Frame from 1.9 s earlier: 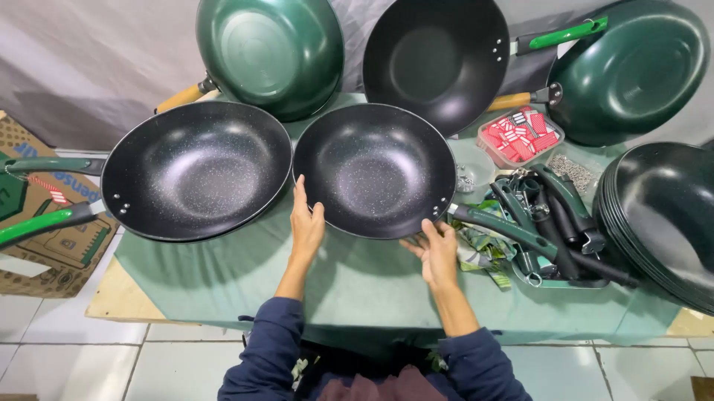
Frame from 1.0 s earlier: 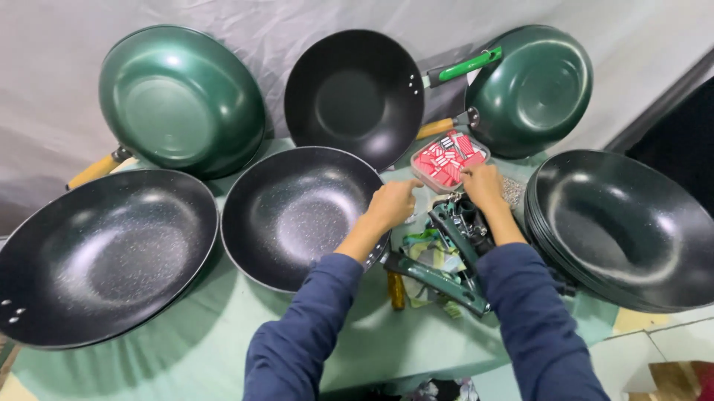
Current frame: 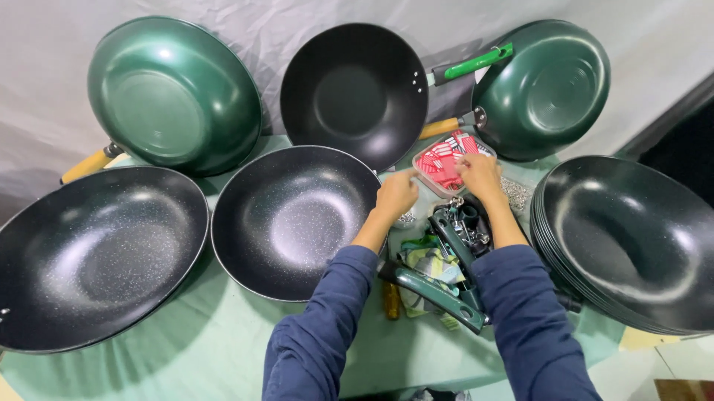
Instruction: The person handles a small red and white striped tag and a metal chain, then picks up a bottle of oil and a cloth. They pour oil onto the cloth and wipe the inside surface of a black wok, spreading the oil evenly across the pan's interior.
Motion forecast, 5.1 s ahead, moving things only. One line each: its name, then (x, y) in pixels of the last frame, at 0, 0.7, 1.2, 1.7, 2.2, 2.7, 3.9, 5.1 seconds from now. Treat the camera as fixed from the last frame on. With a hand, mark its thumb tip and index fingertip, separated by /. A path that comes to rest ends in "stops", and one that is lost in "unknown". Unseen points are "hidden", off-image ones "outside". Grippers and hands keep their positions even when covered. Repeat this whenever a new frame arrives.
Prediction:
red and white striped tag: hidden (408, 193) (408, 204) (403, 205) (374, 238) (352, 321) (374, 358) (347, 388)
small metal ball chain: hidden hidden hidden hidden (475, 169) (380, 270) (388, 297) (361, 322)
left hand: (413, 183)/(419, 175) (419, 174)/(417, 190) (407, 190)/(406, 186) (398, 192)/(401, 192) (353, 230)/(354, 223) (344, 298)/(348, 281) (385, 318)/(389, 315) (351, 340)/(351, 343)
right hand: (456, 165)/(456, 164) (494, 177)/(495, 178) (505, 183)/(507, 185) (511, 173)/(513, 174) (480, 162)/(482, 158) (394, 264)/(391, 263) (394, 282)/(387, 284) (361, 336)/(361, 328)

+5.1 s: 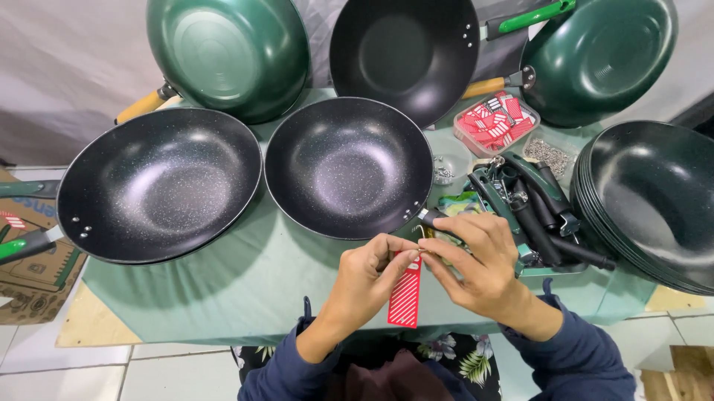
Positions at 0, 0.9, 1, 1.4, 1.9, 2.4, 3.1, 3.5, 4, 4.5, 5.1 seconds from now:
red and white striped tag: (405, 294) (404, 300) (405, 301) (405, 293) (406, 295) (413, 301) (365, 240) (369, 236) (439, 224) (481, 185) (457, 189)
small metal ball chain: (422, 238) (412, 254) (414, 257) (416, 256) (421, 263) (420, 255) hidden hidden hidden hidden hidden
left hand: (411, 255)/(410, 258) (413, 272)/(408, 263) (413, 271)/(408, 265) (409, 263)/(406, 259) (413, 269)/(413, 267) (421, 276)/(419, 271) (381, 217)/(380, 229) (383, 217)/(383, 225) (458, 202)/(459, 203) (475, 174)/(470, 155) (448, 177)/(444, 166)
right hand: (423, 249)/(425, 241) (427, 258)/(433, 262) (427, 259)/(433, 264) (421, 266)/(422, 270) (428, 267)/(432, 272) (435, 260)/(442, 270) (587, 105)/(586, 111) (557, 113)/(552, 108) (448, 227)/(442, 222) (537, 136)/(529, 130) (538, 143)/(537, 145)

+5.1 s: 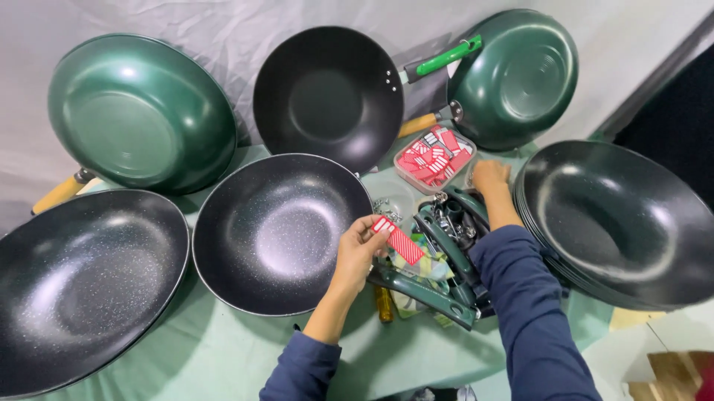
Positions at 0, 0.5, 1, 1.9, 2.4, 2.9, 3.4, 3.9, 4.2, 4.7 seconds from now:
red and white striped tag: (398, 241) (400, 243) (391, 260) (380, 298) (388, 282) (393, 262) (396, 260) (396, 260) (396, 262) (383, 277)
small metal ball chain: hidden hidden (451, 185) (413, 264) (474, 162) hidden hidden hidden hidden hidden
left hand: (387, 231)/(383, 218) (389, 234)/(384, 223) (375, 246)/(374, 237) (363, 281)/(363, 270) (371, 269)/(370, 259) (375, 253)/(372, 247) (379, 250)/(378, 246) (377, 250)/(376, 245) (377, 252)/(376, 246) (362, 268)/(361, 260)
right hand: (480, 172)/(481, 174) (483, 167)/(490, 166) (456, 167)/(454, 165) (423, 253)/(415, 255) (478, 154)/(477, 153) (476, 174)/(478, 175) (470, 181)/(475, 180) (476, 173)/(482, 176) (483, 160)/(478, 164) (448, 181)/(444, 183)

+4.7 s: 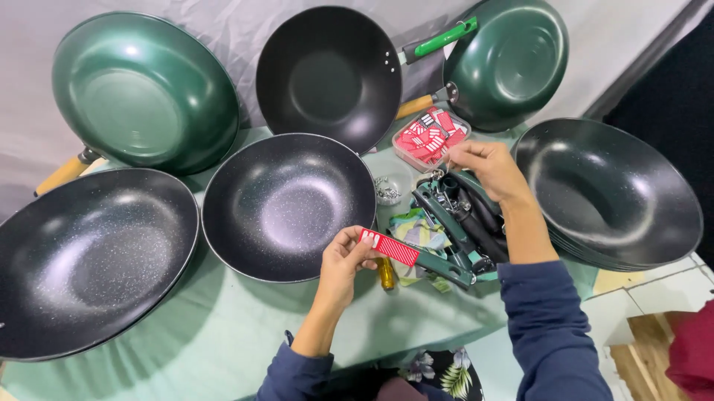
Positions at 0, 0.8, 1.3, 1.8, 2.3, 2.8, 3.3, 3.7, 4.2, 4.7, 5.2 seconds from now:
red and white striped tag: (389, 247) (385, 251) (391, 243) (395, 242) (395, 249) (393, 262) (393, 257) (392, 256) (391, 254) (396, 263) (398, 268)
left hand: (369, 239)/(368, 232) (364, 242)/(363, 237) (372, 232)/(371, 232) (375, 232)/(375, 231) (375, 239)/(375, 237) (372, 251)/(371, 246) (374, 247)/(373, 244) (374, 245)/(372, 243) (374, 245)/(371, 240) (377, 253)/(377, 249) (378, 258)/(379, 254)
right hand: (450, 155)/(447, 156) (486, 140)/(487, 143) (481, 146)/(488, 145) (479, 146)/(486, 145) (475, 116)/(473, 118) (474, 128)/(473, 130) (484, 147)/(486, 145) (477, 153)/(483, 150) (479, 146)/(486, 148) (490, 121)/(488, 127) (508, 133)/(491, 122)

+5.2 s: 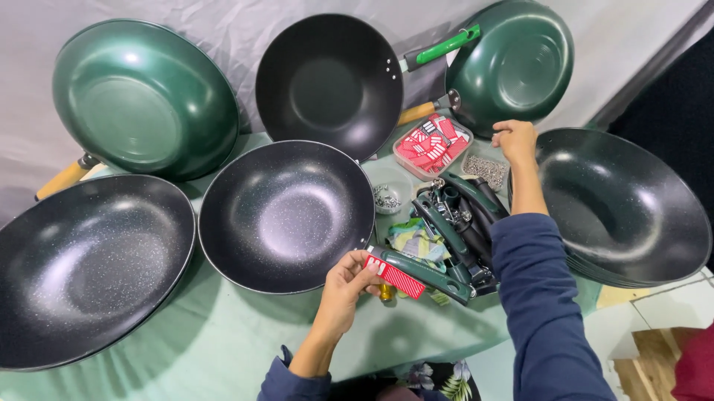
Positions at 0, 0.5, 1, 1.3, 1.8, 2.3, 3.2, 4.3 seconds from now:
red and white striped tag: (395, 276) (389, 277) (366, 321) (350, 317) (356, 329) (352, 340) (356, 353) (354, 344)
small metal ball chain: (495, 136) (454, 162) (376, 286) (374, 311) (359, 320) (359, 325) (364, 331) (368, 312)
left hand: (375, 266)/(376, 262) (368, 267)/(369, 261) (352, 300)/(351, 291) (329, 310)/(327, 304) (348, 329)/(342, 306) (347, 338)/(358, 335) (361, 330)/(374, 328) (354, 321)/(366, 313)
right hand: (510, 140)/(493, 129) (462, 159)/(460, 151) (390, 294)/(382, 286) (379, 309)/(369, 302) (369, 326)/(361, 318) (367, 327)/(360, 324) (373, 335)/(368, 325) (380, 309)/(381, 310)

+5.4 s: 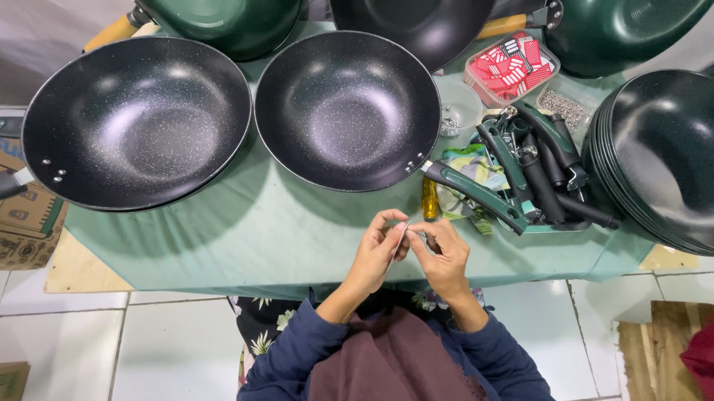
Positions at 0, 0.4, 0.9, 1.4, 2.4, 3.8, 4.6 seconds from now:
red and white striped tag: (396, 247) (401, 254) (417, 261) (447, 221) hidden hidden (478, 248)
small metal ball chain: (407, 227) (413, 227) (424, 230) (452, 224) (479, 218) hidden hidden
left hand: (402, 225)/(406, 218) (405, 232)/(414, 221) (420, 232)/(421, 227) (441, 219)/(443, 220) (466, 211)/(469, 212) (488, 239)/(493, 235) (493, 245)/(492, 245)
right hand: (408, 230)/(410, 226) (414, 231)/(416, 228) (427, 230)/(427, 227) (455, 229)/(454, 223) (496, 225)/(501, 223) (513, 245)/(498, 198) (490, 240)/(492, 206)

